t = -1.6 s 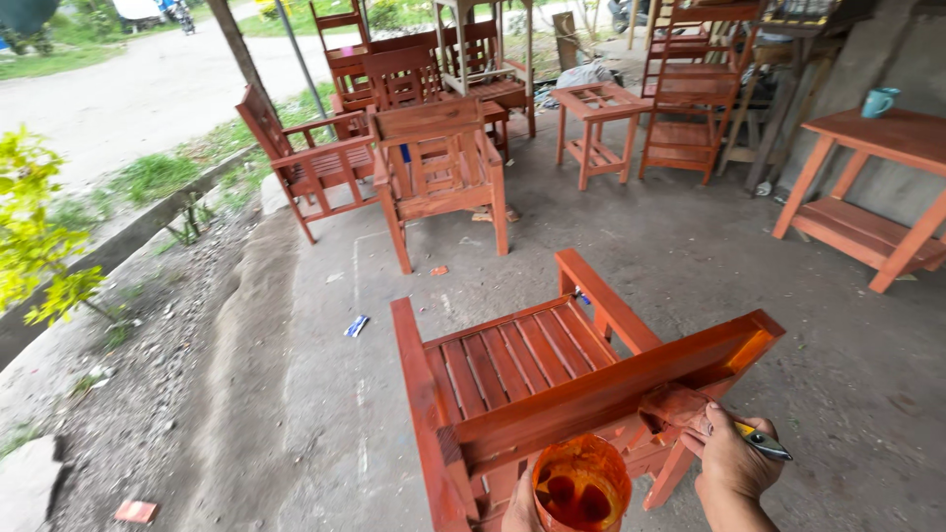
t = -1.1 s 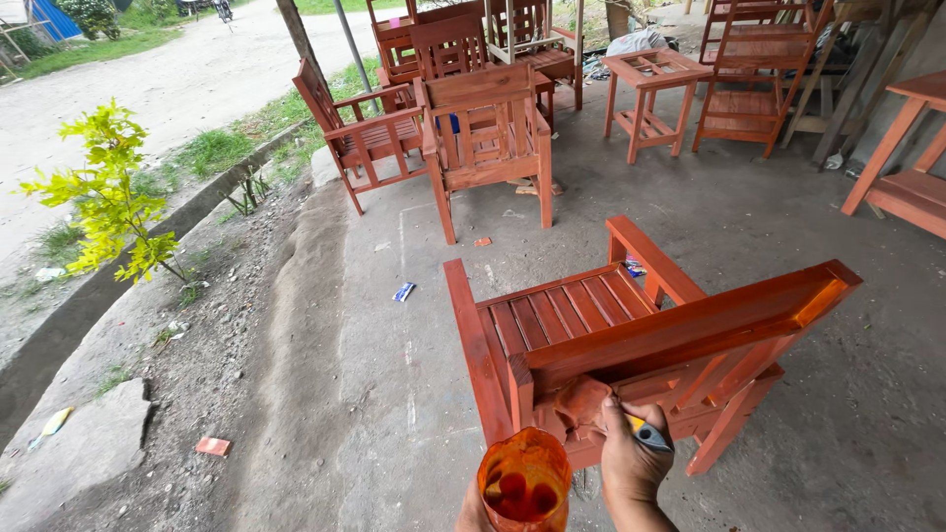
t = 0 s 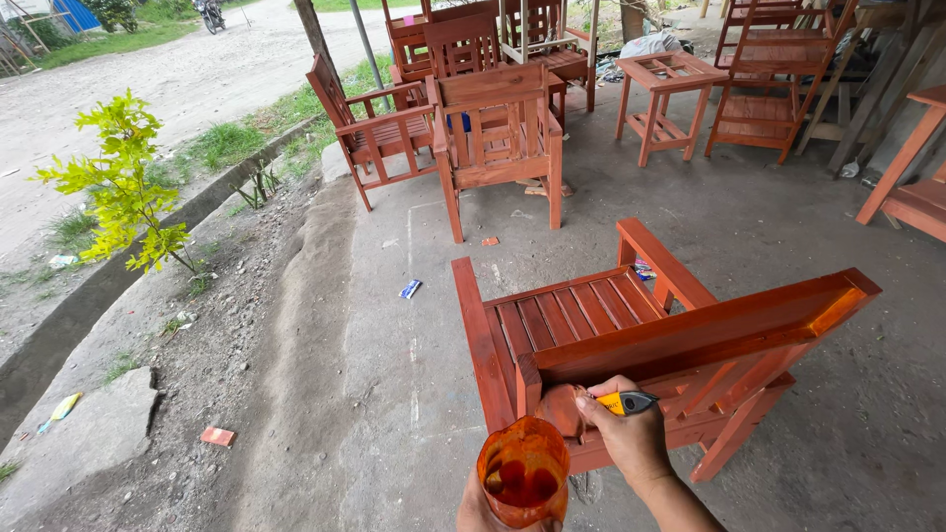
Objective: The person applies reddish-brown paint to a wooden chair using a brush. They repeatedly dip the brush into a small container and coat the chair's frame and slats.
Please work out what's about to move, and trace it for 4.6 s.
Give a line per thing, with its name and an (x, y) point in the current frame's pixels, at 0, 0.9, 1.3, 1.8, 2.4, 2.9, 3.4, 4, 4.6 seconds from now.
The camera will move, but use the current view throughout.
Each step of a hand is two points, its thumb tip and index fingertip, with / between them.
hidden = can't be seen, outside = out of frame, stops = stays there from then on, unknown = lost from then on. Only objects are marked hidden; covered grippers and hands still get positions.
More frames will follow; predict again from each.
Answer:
orange plastic paint container: (522, 471) (522, 469) (524, 466) (515, 460) (517, 437) (513, 421) (496, 423) stops
paintbrush with yellow and black handle: (594, 405) (606, 412) (576, 420) (582, 424) (610, 408) (604, 412) (620, 404) (585, 396) (623, 420)
left hand: (489, 453)/(511, 429) (492, 456)/(510, 430) (489, 455)/(510, 427) (521, 458)/(500, 419) (558, 472)/(499, 407) (552, 460)/(491, 405) (541, 457)/(478, 407) (544, 458)/(482, 406) (541, 465)/(479, 411)
right hand: (587, 388)/(594, 389) (601, 393)/(607, 401) (575, 420)/(574, 428) (581, 424)/(577, 435) (605, 430)/(596, 419) (607, 423)/(603, 423) (627, 413)/(623, 414) (591, 402)/(587, 406) (615, 418)/(618, 418)

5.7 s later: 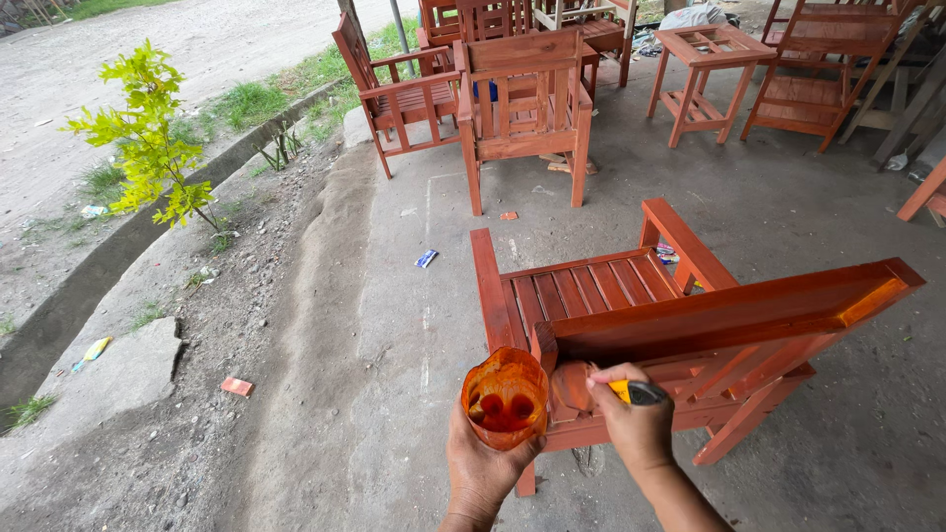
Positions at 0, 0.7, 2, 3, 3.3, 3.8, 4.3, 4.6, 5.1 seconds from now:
orange plastic paint container: (506, 398) (514, 401) (512, 398) (513, 396) (503, 398) (497, 400) (510, 398) (508, 394) (485, 412)
paintbrush with yellow and black handle: (606, 389) (613, 387) (788, 369) (931, 348) (779, 364) (666, 387) (898, 348) (866, 354) (601, 397)
left hand: (547, 435)/(486, 378) (552, 440)/(496, 383) (558, 429)/(497, 374) (554, 426)/(500, 374) (549, 430)/(490, 375) (544, 432)/(488, 376) (553, 428)/(497, 375) (553, 426)/(494, 373) (531, 447)/(473, 391)
right hand: (602, 369)/(606, 373) (601, 380)/(607, 380) (772, 358)/(780, 355) (913, 338)/(913, 342) (759, 360)/(770, 358) (660, 395)/(663, 391) (878, 337)/(886, 343) (844, 350)/(853, 353) (584, 404)/(589, 405)

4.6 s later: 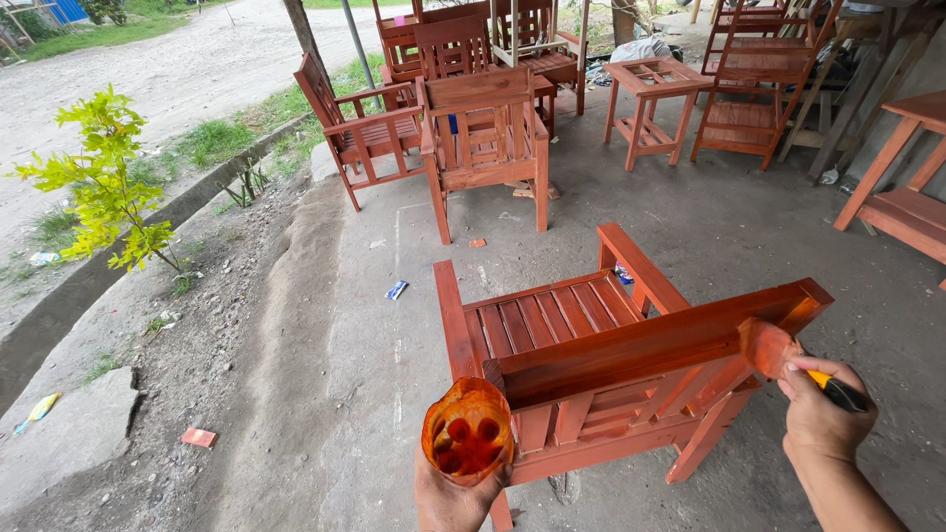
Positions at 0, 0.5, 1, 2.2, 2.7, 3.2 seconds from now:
orange plastic paint container: (467, 430) (446, 450) (502, 433) (435, 478) (454, 474) (517, 454)
paintbrush with yellow and black handle: (801, 365) (559, 425) (699, 370) (546, 363) (542, 416) (675, 381)
left hand: (512, 460)/(453, 409) (491, 483)/(434, 429) (546, 469)/(479, 409) (475, 497)/(423, 453) (458, 478)/(440, 440) (561, 477)/(497, 425)
right hand: (782, 362)/(789, 365) (543, 434)/(548, 435) (696, 374)/(700, 372) (544, 377)/(550, 374) (555, 422)/(548, 429) (685, 391)/(688, 394)

